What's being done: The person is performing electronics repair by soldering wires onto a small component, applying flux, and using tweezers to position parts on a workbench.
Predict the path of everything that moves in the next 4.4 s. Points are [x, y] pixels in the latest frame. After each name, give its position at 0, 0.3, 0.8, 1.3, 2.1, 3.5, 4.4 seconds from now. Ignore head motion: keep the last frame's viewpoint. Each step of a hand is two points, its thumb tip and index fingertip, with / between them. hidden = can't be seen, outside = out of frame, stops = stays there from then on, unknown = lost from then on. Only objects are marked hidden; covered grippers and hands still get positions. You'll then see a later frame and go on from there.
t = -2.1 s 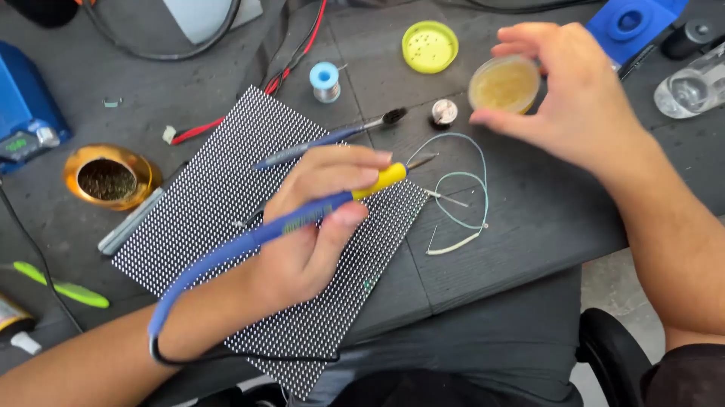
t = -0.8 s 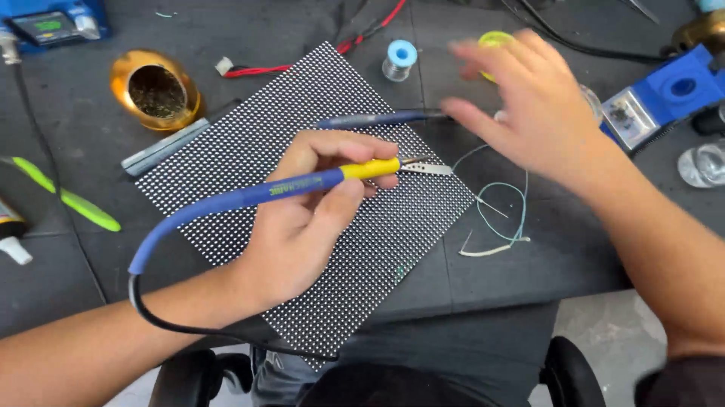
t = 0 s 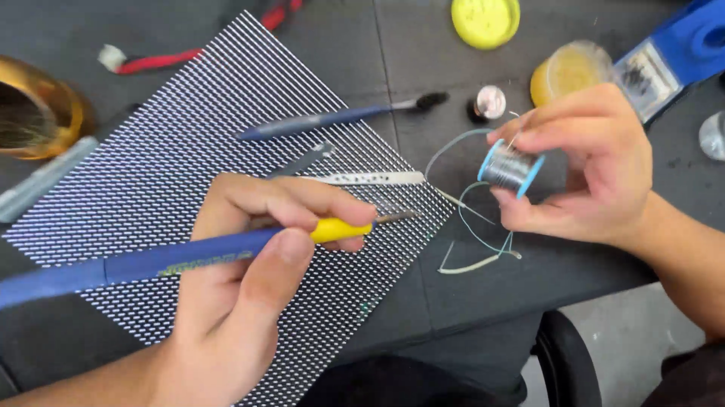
blue and yellow soldering iron: [221, 251] [294, 200] [289, 168] [310, 160] [308, 178] [331, 190] [339, 190]
blue spool of solder: [511, 168] [505, 197] [519, 226] [513, 205] [516, 234] hidden hidden
left hand: [291, 234]/[304, 231] [366, 190]/[387, 202] [338, 160]/[372, 172] [349, 156]/[384, 168] [376, 186]/[365, 164] [399, 200]/[383, 179] [406, 199]/[390, 182]
right hand: [490, 187]/[527, 142] [497, 189]/[498, 172] [494, 216]/[499, 199] [497, 219]/[486, 209] [488, 211]/[480, 193] [506, 218]/[489, 216] [514, 217]/[495, 215]

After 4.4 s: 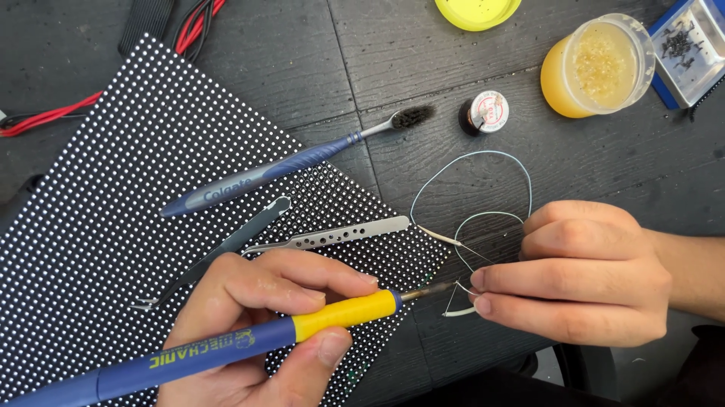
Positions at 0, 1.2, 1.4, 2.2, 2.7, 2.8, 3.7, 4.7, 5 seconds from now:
blue and yellow soldering iron: [230, 346] outside outside outside outside outside [384, 341] [385, 335] [383, 334]
blue spool of solder: hidden [521, 204] [494, 189] [482, 179] [474, 172] stops
silver perforated tweezers: [332, 236] [332, 236] [332, 236] [266, 299] [514, 304] [520, 316] [515, 333] [499, 328] [497, 328]
left hand: [343, 323]/[313, 310] outside outside outside outside outside/[369, 389] [378, 386]/[381, 351] [378, 386]/[388, 346] [369, 366]/[384, 338]
right hand: [508, 306]/[482, 293] [469, 222]/[481, 179] [452, 218]/[457, 181] [269, 311]/[270, 283] [546, 282]/[499, 277] [521, 313]/[507, 290] [492, 348]/[449, 301] [473, 338]/[444, 295] [473, 338]/[444, 295]

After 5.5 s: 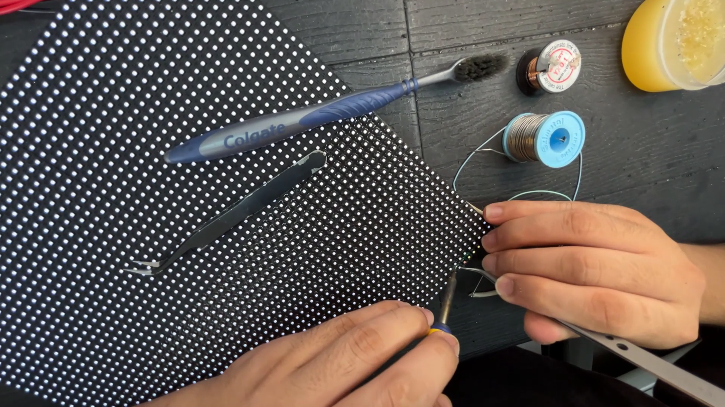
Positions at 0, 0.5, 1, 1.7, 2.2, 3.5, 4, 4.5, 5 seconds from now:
blue and yellow soldering iron: [441, 330] [440, 330] [438, 339] [437, 361] [440, 372] [434, 357] [436, 358] stops
silver perforated tweezers: [595, 337] [596, 337] [596, 336] [597, 336] [615, 345] [600, 332] stops
left hand: [439, 388]/[442, 340] [440, 378]/[442, 344] [423, 376]/[440, 349] [429, 367]/[445, 334] [433, 381]/[445, 343] [422, 362]/[440, 333] [432, 382]/[447, 328] [420, 374]/[440, 331] [432, 366]/[445, 338]

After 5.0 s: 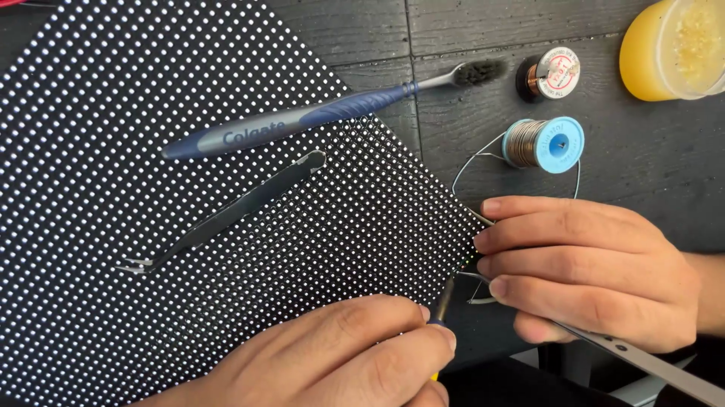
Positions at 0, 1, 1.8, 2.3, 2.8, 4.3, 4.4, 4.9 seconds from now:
blue and yellow soldering iron: [434, 371] [426, 369] [423, 369] [417, 363] [419, 369] [423, 379] stops
left hand: [428, 375]/[441, 347] [419, 363]/[435, 338] [423, 376]/[429, 331] [419, 380]/[425, 334] [414, 394]/[430, 336] [412, 402]/[434, 348] [420, 394]/[436, 345] outside/[431, 353]
right hand: [527, 339]/[500, 286] [517, 333]/[494, 284] [512, 328]/[485, 283] [513, 328]/[485, 283] [522, 334]/[488, 286] stops

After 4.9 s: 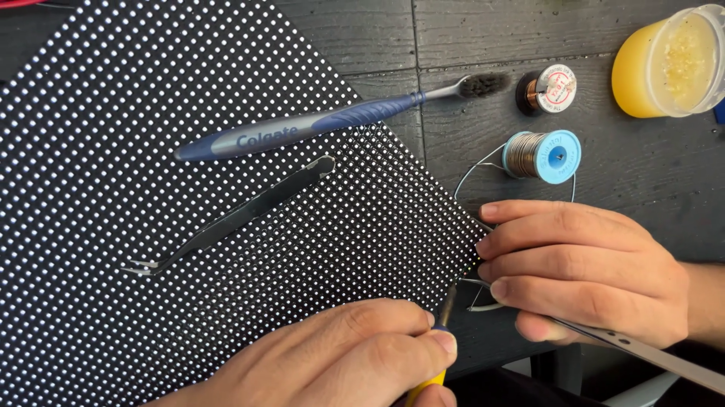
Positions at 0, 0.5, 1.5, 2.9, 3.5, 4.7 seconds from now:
blue and yellow soldering iron: [431, 383] [427, 383] [421, 376] [411, 368] [406, 365] [404, 352]
silver perforated tweezers: [596, 333] [592, 335] [584, 333] [582, 330] [583, 334] [574, 329]
left hand: outside/[441, 356] outside/[443, 357] outside/[432, 362] [402, 385]/[415, 358] [391, 371]/[405, 350] [400, 395]/[412, 363]
right hand: [527, 333]/[499, 290] [522, 336]/[490, 290] [514, 330]/[487, 288] [514, 330]/[485, 286] [511, 331]/[481, 289] [508, 329]/[477, 282]

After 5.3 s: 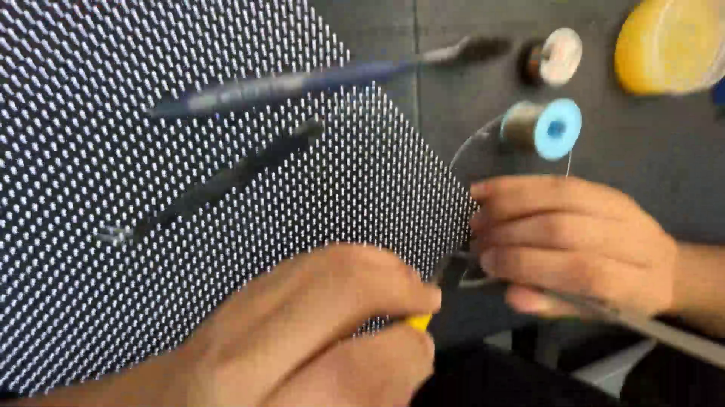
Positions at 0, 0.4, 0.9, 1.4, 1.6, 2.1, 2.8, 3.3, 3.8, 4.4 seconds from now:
blue and yellow soldering iron: [418, 322] [417, 323] [414, 330] [412, 335] [403, 356] [409, 342] [416, 353] [409, 373] [408, 357] [407, 342]
silver perforated tweezers: [591, 305] [594, 309] [597, 312] [605, 309] [592, 327] [592, 325] [589, 320] [595, 325] [586, 320] [588, 312]
left hand: [406, 373]/[422, 338] [395, 387]/[411, 356] [394, 380]/[415, 355] [387, 381]/[402, 346] [389, 387]/[405, 350] [386, 378]/[402, 341] [403, 383]/[416, 345] [409, 379]/[419, 355] [398, 367]/[403, 356] [395, 356]/[403, 338]
right hand: [517, 306]/[492, 260] [518, 307]/[486, 264] [516, 309]/[476, 271] [520, 307]/[481, 262] [513, 324]/[487, 283] [526, 325]/[491, 276] [518, 319]/[488, 273] [520, 320]/[484, 278] [518, 314]/[484, 274] [523, 309]/[488, 265]

